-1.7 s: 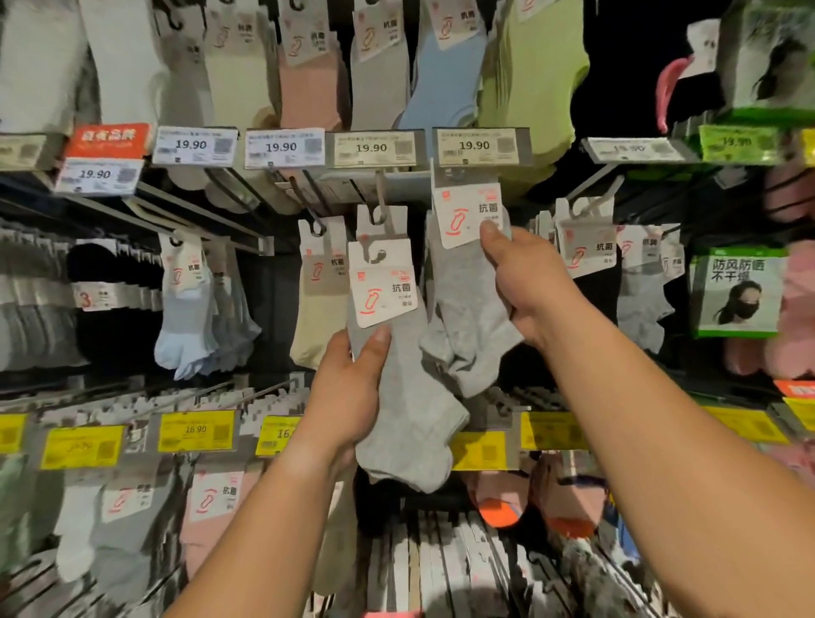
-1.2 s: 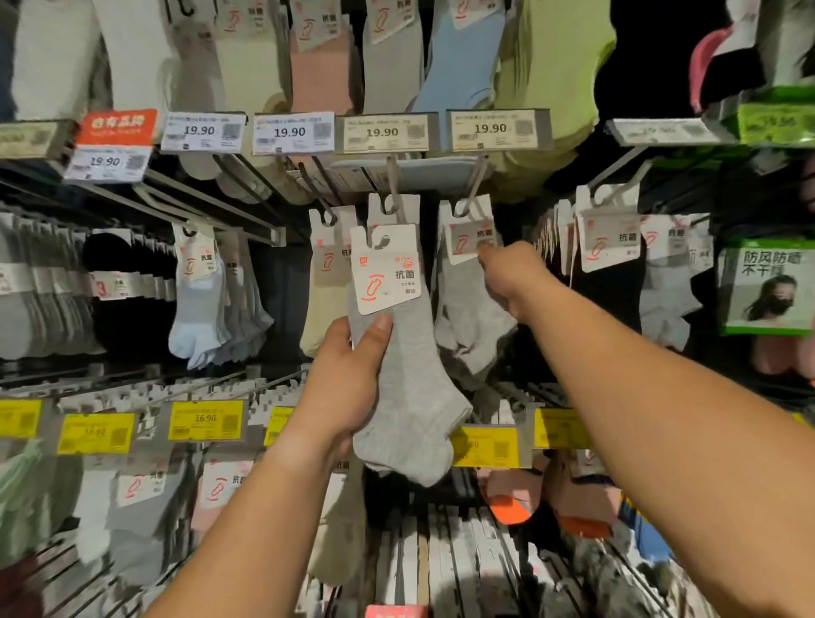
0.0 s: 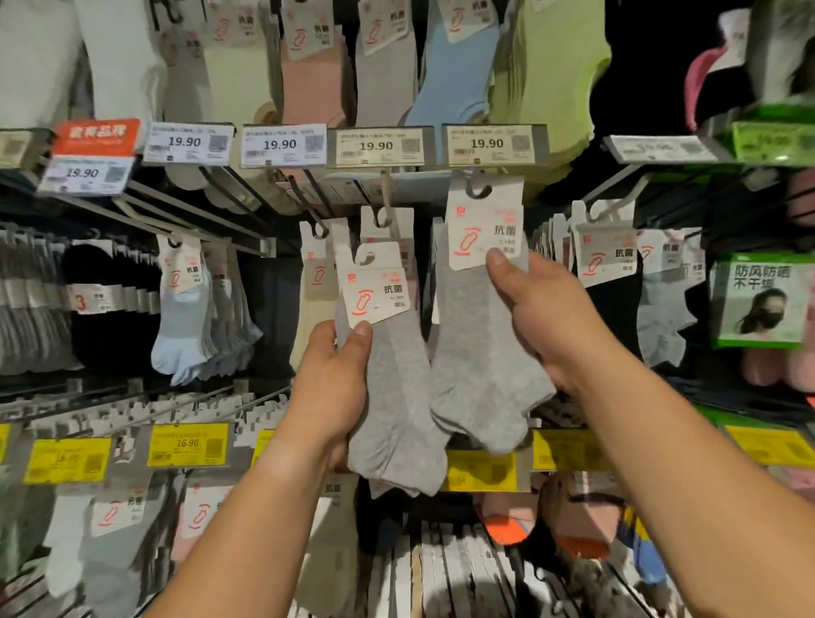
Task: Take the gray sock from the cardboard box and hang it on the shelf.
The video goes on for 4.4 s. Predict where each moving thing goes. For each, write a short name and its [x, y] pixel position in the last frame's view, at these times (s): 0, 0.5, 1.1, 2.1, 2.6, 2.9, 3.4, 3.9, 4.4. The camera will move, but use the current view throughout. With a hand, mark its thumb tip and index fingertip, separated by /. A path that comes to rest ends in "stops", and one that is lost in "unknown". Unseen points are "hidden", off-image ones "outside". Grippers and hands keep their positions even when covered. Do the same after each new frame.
gray ankle sock pack: [484, 321] [474, 309] [472, 271] hidden hidden hidden hidden hidden hidden
gray ankle sock pack: [391, 373] [389, 378] [433, 370] [463, 310] hidden hidden hidden hidden hidden
gray ankle sock pack: hidden hidden [382, 338] [389, 356] [485, 312] [486, 293] [467, 309] stops
left hand: [362, 319]/[368, 321] [357, 324]/[364, 326] [375, 311]/[381, 316] [356, 314]/[364, 315] [463, 264]/[459, 278] [458, 233]/[464, 253] [452, 266]/[443, 283] [446, 233]/[478, 262] [428, 240]/[454, 259]
right hand: [491, 252]/[474, 250] [459, 262]/[462, 273] [432, 310]/[431, 313] [471, 270]/[481, 285] [502, 268]/[488, 282] [499, 227]/[485, 243] [479, 260]/[476, 281] [501, 243]/[481, 276] [473, 247]/[450, 271]

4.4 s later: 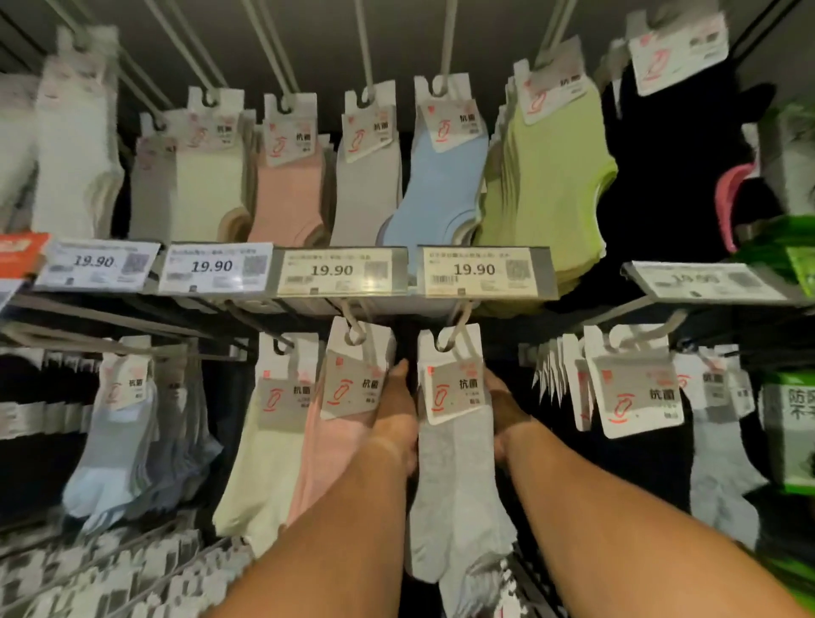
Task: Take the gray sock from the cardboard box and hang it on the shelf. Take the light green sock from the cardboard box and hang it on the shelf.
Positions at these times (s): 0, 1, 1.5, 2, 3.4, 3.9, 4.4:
gray ankle sock pack: [456, 465] [456, 449] stops
left hand: [413, 356]/[445, 379] [452, 432]/[461, 437] [492, 570]/[461, 520] unknown
right hand: [468, 360]/[441, 391] [455, 436]/[470, 438] [513, 597]/[566, 594] unknown

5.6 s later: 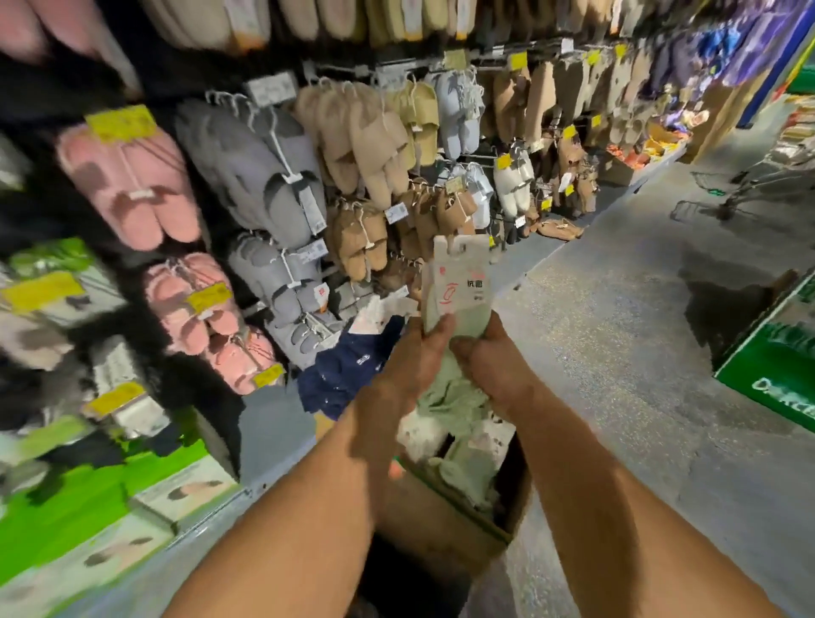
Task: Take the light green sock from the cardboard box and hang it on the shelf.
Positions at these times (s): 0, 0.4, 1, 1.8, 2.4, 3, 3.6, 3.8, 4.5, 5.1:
light green ankle sock pack: [455, 344] [169, 393] hidden hidden hidden hidden hidden hidden hidden hidden
left hand: [446, 314]/[441, 315] [178, 351]/[180, 332] unknown
right hand: [447, 341]/[450, 307] [155, 323]/[201, 284] unknown

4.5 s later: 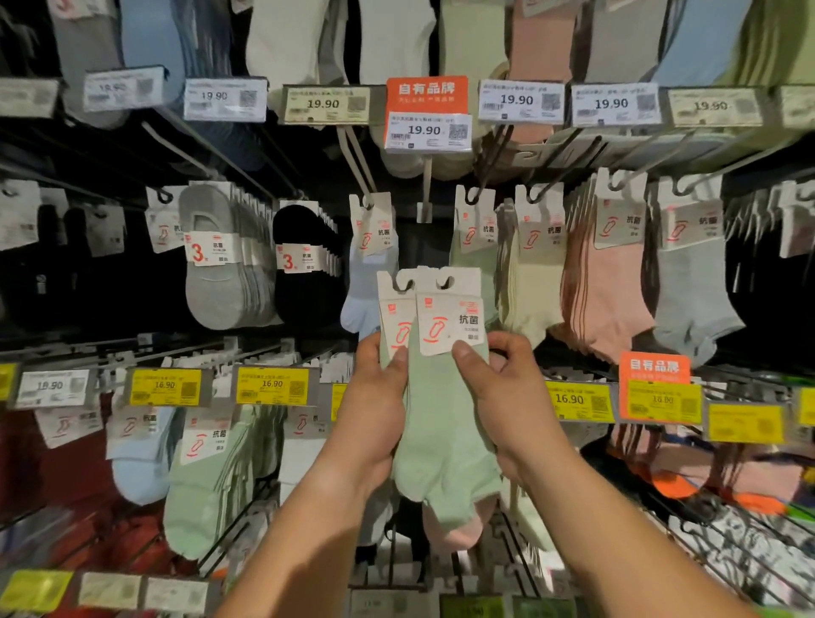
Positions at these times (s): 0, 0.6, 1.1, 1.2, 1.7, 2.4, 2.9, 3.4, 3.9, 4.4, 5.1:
light green ankle sock pack: [446, 398] [514, 259] [487, 264] [478, 267] [484, 248] hidden hidden hidden hidden hidden hidden
light green ankle sock pack: [397, 350] [428, 390] [420, 387] [424, 389] [450, 378] [506, 256] [480, 269] hidden hidden hidden hidden
light green ankle sock pack: hidden hidden hidden hidden [403, 329] [411, 357] [422, 356] [499, 302] [507, 246] [498, 263] [480, 262]
left hand: [409, 343]/[409, 328] [400, 339]/[404, 323] [394, 337]/[397, 323] [398, 337]/[402, 322] [433, 334]/[414, 316] [382, 317]/[389, 312] [392, 312]/[400, 307] [492, 249]/[498, 259] [485, 185]/[492, 197] [487, 197]/[486, 211] [451, 326]/[437, 327]
right hand: [455, 344]/[468, 344] [529, 200]/[515, 199] [495, 208]/[496, 221] [491, 225]/[498, 235] [449, 321]/[446, 328] [518, 181]/[503, 194] [479, 228]/[498, 243] [521, 234]/[509, 260] [525, 162]/[506, 188] [515, 186]/[504, 214] [495, 313]/[522, 327]

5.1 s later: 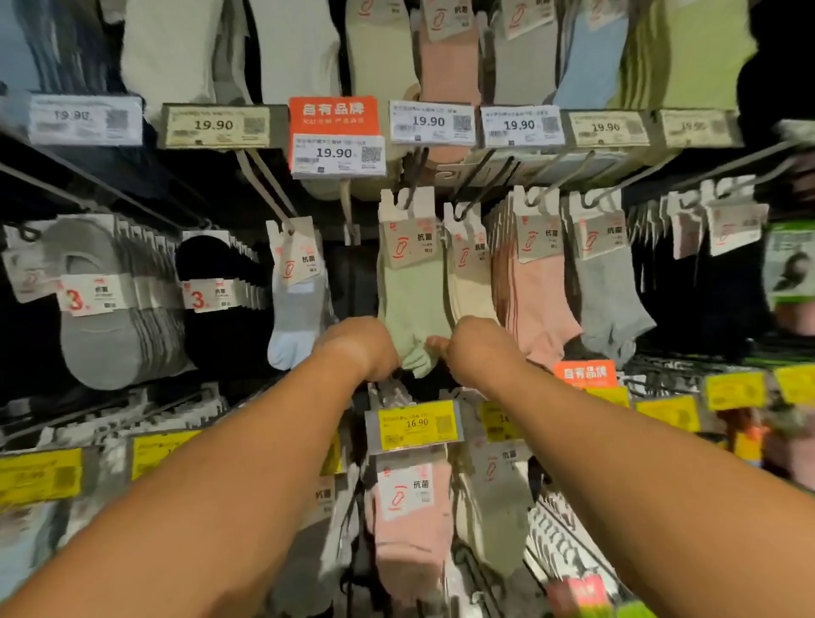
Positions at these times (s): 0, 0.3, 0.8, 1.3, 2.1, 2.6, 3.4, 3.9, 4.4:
left hand: [389, 355]/[374, 356] [542, 401]/[515, 389] unknown
right hand: [432, 336]/[460, 347] [586, 421]/[616, 424] unknown

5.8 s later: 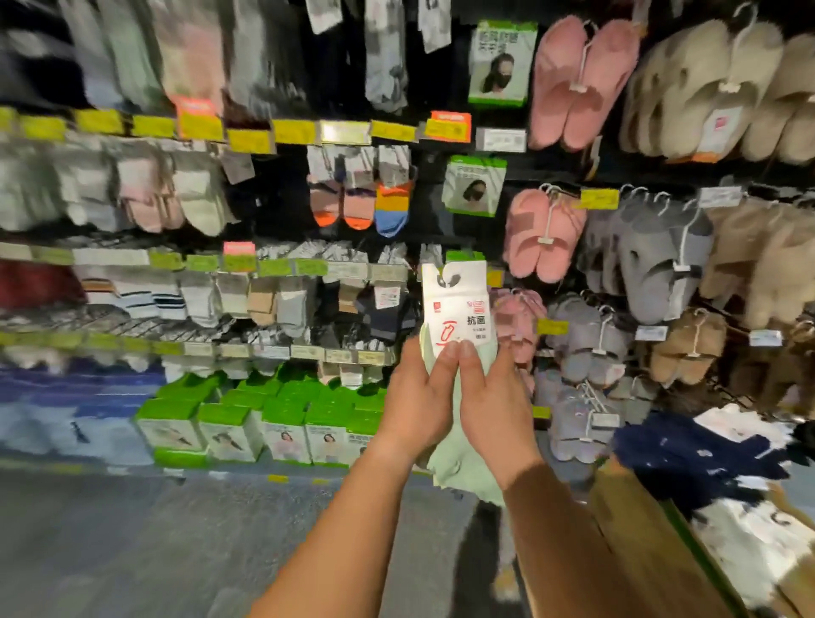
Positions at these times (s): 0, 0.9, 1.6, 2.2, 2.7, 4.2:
light green ankle sock pack: [457, 380] [114, 242] [41, 156] [43, 98] [59, 23] [33, 3]
yellow-green ankle sock pack: hidden hidden hidden [31, 112] [40, 106] [58, 93]
left hand: [452, 341]/[445, 336] [87, 207]/[103, 211] [22, 130]/[50, 136] [14, 81]/[23, 78] [17, 72]/[28, 74] [16, 73]/[18, 73]
right hand: [465, 343]/[476, 347] [99, 209]/[129, 221] [29, 140]/[44, 149] [43, 62]/[44, 70] outside [49, 57]/[64, 75]

